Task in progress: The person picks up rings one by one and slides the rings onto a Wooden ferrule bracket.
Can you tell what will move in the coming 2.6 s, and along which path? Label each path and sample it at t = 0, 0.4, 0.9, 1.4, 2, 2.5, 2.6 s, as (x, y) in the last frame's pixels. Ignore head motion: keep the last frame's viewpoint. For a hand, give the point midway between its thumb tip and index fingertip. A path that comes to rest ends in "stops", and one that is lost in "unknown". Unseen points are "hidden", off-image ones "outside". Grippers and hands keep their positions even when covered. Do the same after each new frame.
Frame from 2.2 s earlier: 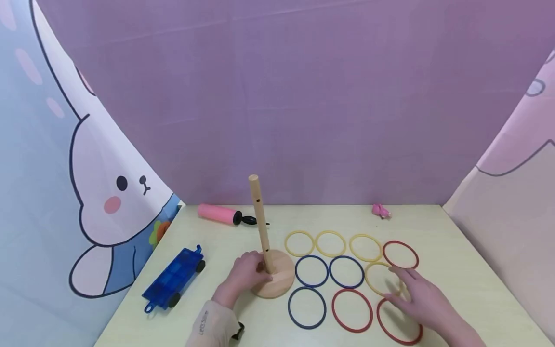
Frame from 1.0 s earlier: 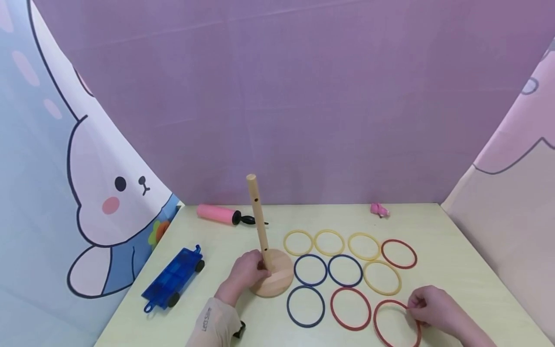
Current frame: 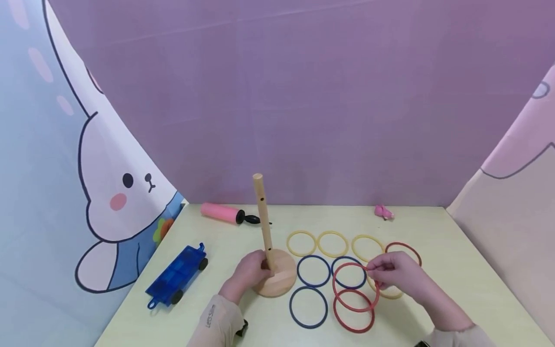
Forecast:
red plastic ring: (356, 287) (336, 266) (315, 239) (292, 215) (271, 195) stops
right hand: (366, 274) (349, 254) (331, 229) (309, 205) (289, 187) (287, 189) (289, 192)

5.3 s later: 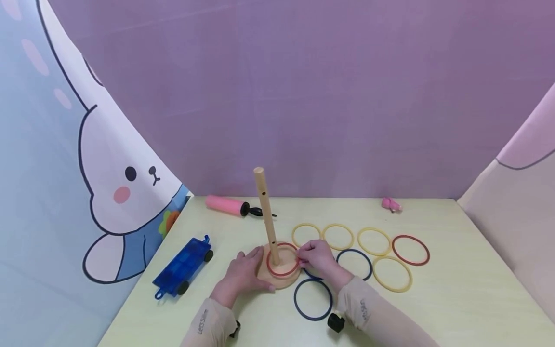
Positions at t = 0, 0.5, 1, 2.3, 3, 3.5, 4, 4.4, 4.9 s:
red plastic ring: (358, 305) (358, 305) (358, 305) (359, 303) (361, 304) (359, 301) (345, 283) (332, 269) (315, 262)
right hand: (295, 254) (296, 253) (320, 261) (375, 293) (375, 298) (371, 292) (358, 274) (345, 261) (329, 252)

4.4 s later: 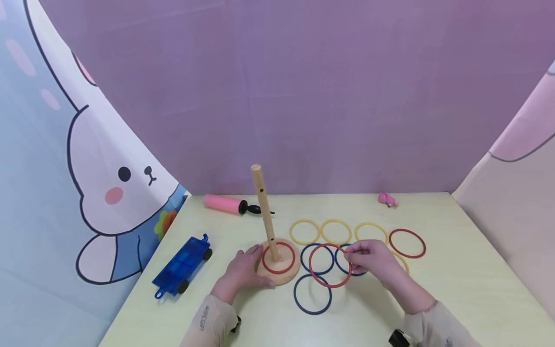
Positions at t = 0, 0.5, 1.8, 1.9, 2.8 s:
red plastic ring: (330, 265) (314, 258) (284, 236) (284, 231) (268, 190)
right hand: (343, 257) (327, 248) (299, 225) (299, 221) (287, 181)

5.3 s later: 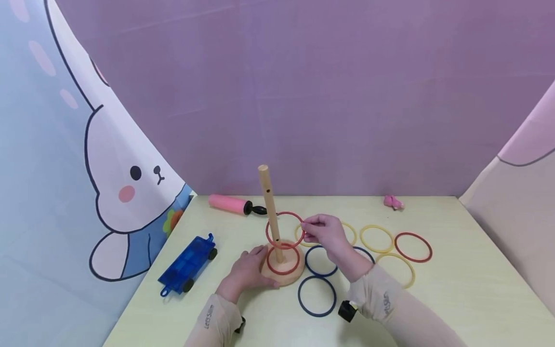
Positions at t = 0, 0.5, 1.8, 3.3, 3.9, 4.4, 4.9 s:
red plastic ring: (285, 230) (284, 249) (282, 264) stops
right hand: (301, 225) (297, 243) (304, 251) (330, 288) stops

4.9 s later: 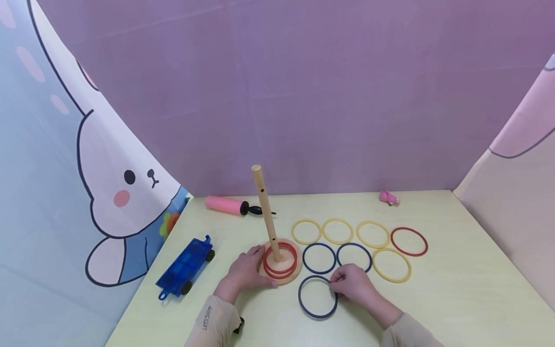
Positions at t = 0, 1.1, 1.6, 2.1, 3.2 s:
blue plastic ring: (318, 296) (307, 252) (303, 240) (294, 223) (268, 194)
right hand: (330, 289) (321, 243) (318, 232) (311, 214) (288, 186)

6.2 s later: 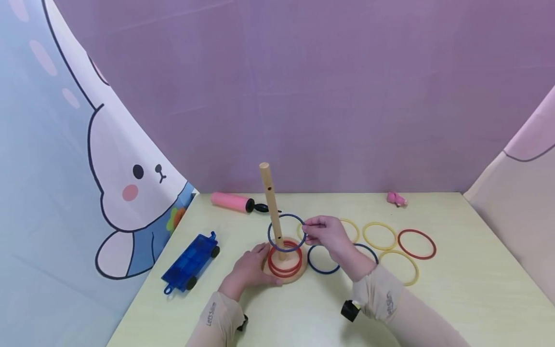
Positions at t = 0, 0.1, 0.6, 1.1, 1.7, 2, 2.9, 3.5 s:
blue plastic ring: (287, 232) (289, 235) (289, 251) (288, 256) stops
right hand: (302, 227) (303, 230) (303, 246) (301, 251) (310, 251) (320, 252) (363, 253) (396, 256)

